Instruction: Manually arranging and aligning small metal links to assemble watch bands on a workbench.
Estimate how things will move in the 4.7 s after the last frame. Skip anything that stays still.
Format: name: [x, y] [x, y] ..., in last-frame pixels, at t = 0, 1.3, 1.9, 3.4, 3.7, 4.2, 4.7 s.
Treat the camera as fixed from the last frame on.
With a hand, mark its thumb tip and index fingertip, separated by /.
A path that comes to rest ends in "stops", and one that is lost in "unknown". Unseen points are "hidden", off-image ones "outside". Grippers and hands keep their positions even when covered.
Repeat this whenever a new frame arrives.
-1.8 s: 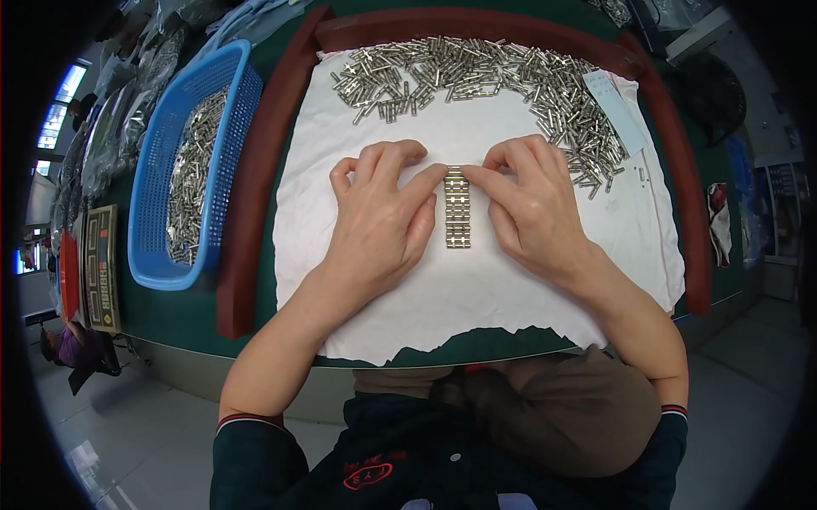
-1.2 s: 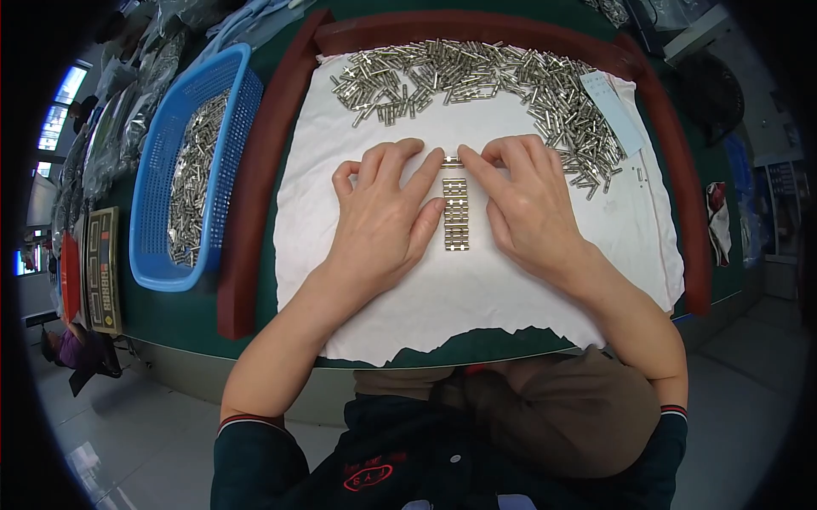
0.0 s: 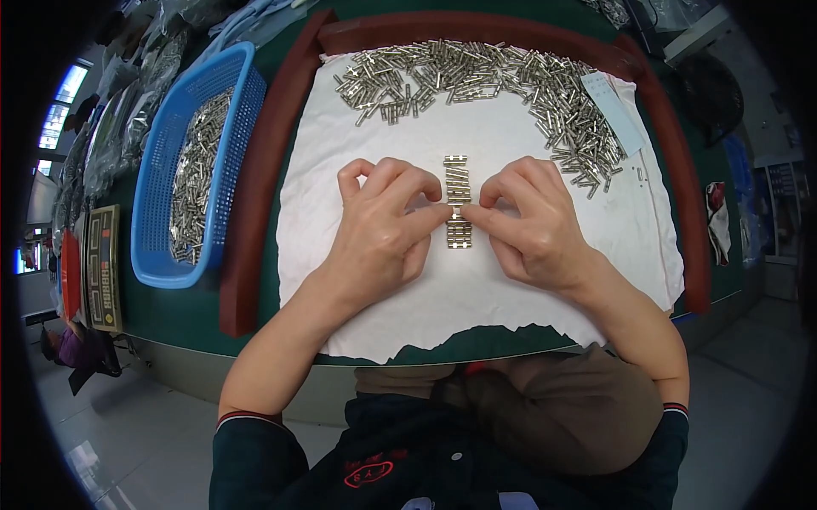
long row of metal links: [458, 219] [454, 209] [452, 209] hidden hidden [169, 151] hidden
left hand: [411, 225]/[443, 212] [442, 237]/[449, 192] [432, 229]/[440, 190] [429, 200]/[432, 195] [428, 201]/[431, 192] [171, 157]/[160, 148] [356, 161]/[367, 144]
right hand: [487, 224]/[471, 213] [518, 173]/[507, 166] [514, 163]/[506, 161] [516, 160]/[505, 159] [517, 161]/[506, 160] [509, 159]/[500, 163] [526, 162]/[513, 158]

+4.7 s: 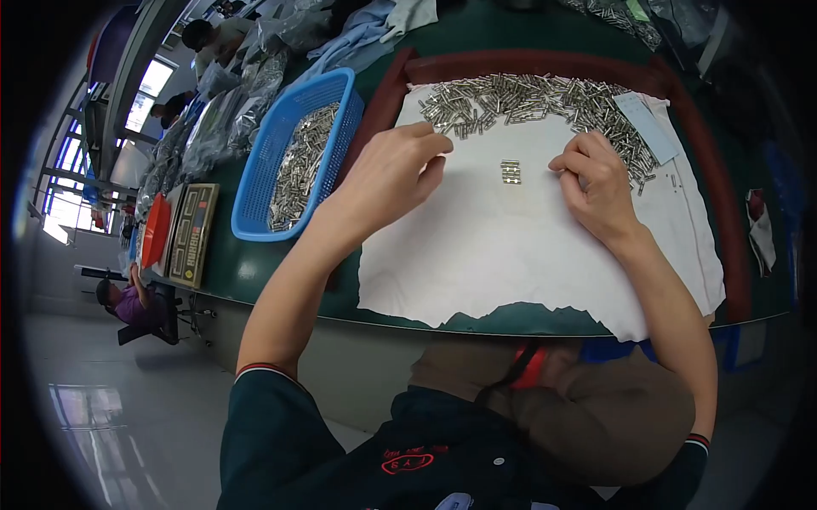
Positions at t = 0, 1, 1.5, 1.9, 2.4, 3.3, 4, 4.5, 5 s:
batch of silver metal links: hidden hidden hidden hidden hidden [521, 113] [529, 194] [534, 193] [533, 202]
left hand: [432, 163]/[441, 152] [504, 171]/[507, 164] [501, 167]/[502, 161] [335, 146]/[325, 146] [425, 158]/[422, 150] [513, 127]/[508, 115] [513, 209]/[511, 191] [514, 205]/[520, 186] [501, 206]/[517, 193]

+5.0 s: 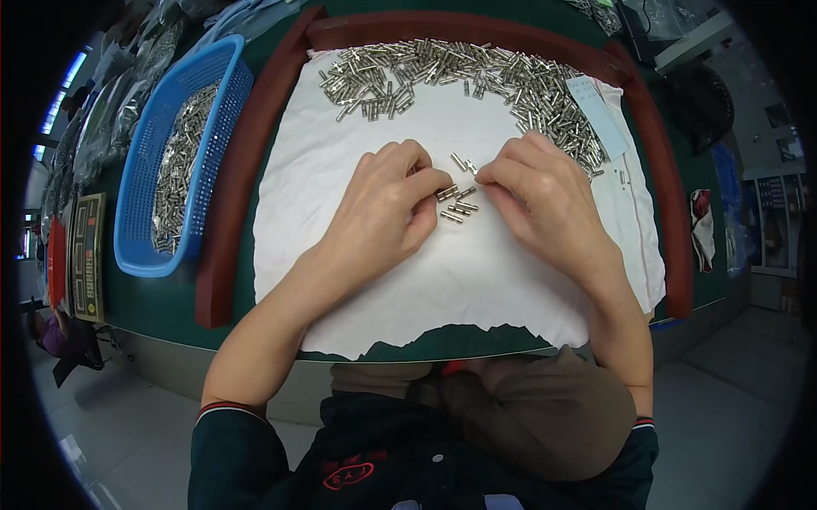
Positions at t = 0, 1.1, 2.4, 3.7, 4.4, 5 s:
left hand: [419, 203]/[439, 186] [425, 181]/[428, 169] [427, 161]/[427, 152] [408, 198]/[421, 155] [454, 266]/[414, 163] [475, 304]/[419, 161]
right hand: [489, 191]/[489, 187] [459, 162]/[472, 160] [462, 170]/[461, 166] [508, 172]/[493, 127] [490, 182]/[491, 175] [481, 179]/[479, 171]

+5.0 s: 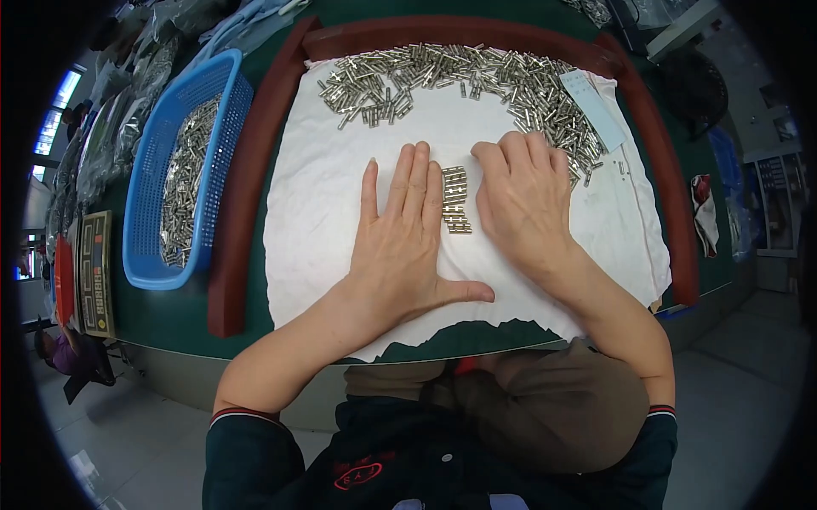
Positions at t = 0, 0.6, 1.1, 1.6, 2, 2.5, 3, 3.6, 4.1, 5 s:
small bunch of metal links: hidden hidden [474, 90] [474, 90] [467, 92] [468, 120] [473, 117] [461, 152] [455, 166] [454, 166]
left hand: [484, 301]/[423, 164] [466, 297]/[426, 161] [404, 297]/[381, 202] [448, 194]/[459, 179] [416, 164]/[419, 155] [417, 138]/[426, 111] [448, 122]/[458, 112] [445, 168]/[454, 156] [427, 169]/[429, 163] [430, 170]/[436, 157]
right hand: [484, 178]/[481, 170] [439, 254]/[464, 139] [485, 181]/[490, 120] [490, 84]/[471, 74] [470, 100]/[459, 88] [493, 124]/[492, 116] [485, 122]/[485, 121] [471, 132]/[474, 129] [482, 152]/[486, 153] [476, 165]/[481, 162]

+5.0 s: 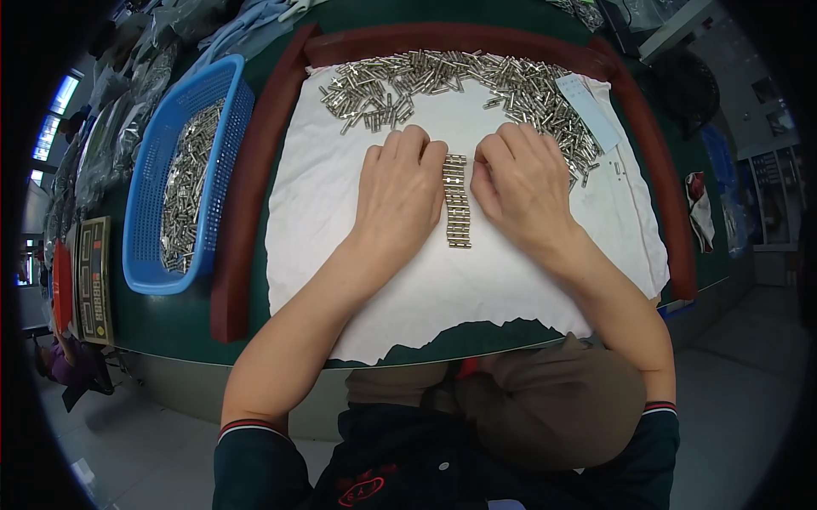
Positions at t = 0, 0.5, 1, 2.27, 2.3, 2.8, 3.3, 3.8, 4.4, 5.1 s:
left hand: [430, 175]/[437, 161] [433, 176]/[439, 162] [428, 167]/[435, 157] [407, 225]/[415, 219] [407, 225]/[416, 219] [418, 245]/[442, 229] [417, 258]/[442, 240] [416, 256]/[441, 240] [412, 242]/[441, 221] [408, 238]/[444, 205]
right hand: [476, 168]/[480, 166] [477, 160]/[479, 157] [476, 158]/[478, 155] [485, 270]/[472, 252] [485, 272]/[472, 253] [497, 251]/[470, 229] [487, 257]/[475, 237] [488, 258]/[476, 239] [500, 247]/[470, 219] [501, 241]/[470, 202]

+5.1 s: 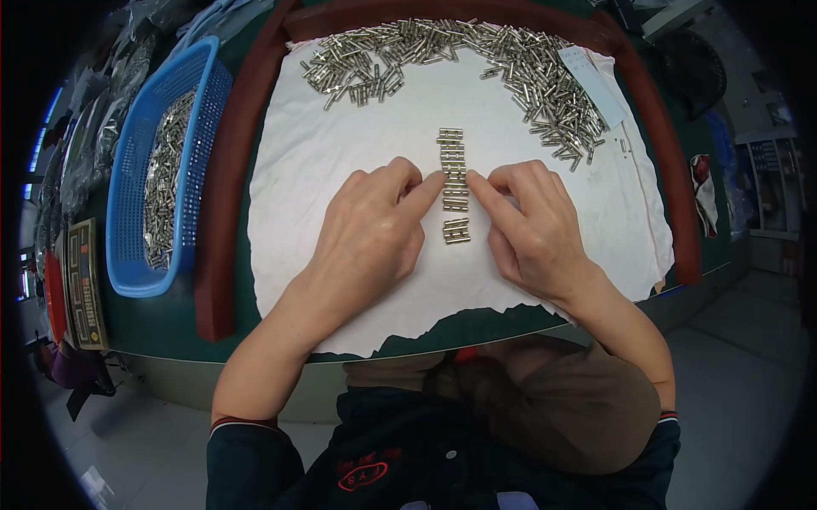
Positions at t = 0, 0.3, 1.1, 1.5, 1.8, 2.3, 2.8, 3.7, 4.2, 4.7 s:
left hand: [400, 219]/[438, 183] [400, 223]/[438, 193] [394, 217]/[439, 178] [395, 205]/[435, 159] [394, 205]/[437, 163] [394, 199]/[432, 156] [401, 199]/[433, 161] [410, 181]/[435, 134] [409, 192]/[417, 176] [426, 198]/[428, 193]
right hand: [500, 220]/[467, 178] [500, 225]/[465, 188] [499, 221]/[464, 175] [501, 212]/[466, 159] [500, 212]/[465, 159] [506, 199]/[472, 153] [494, 193]/[467, 155] [492, 180]/[463, 131] [495, 188]/[482, 170] [480, 195]/[477, 189]

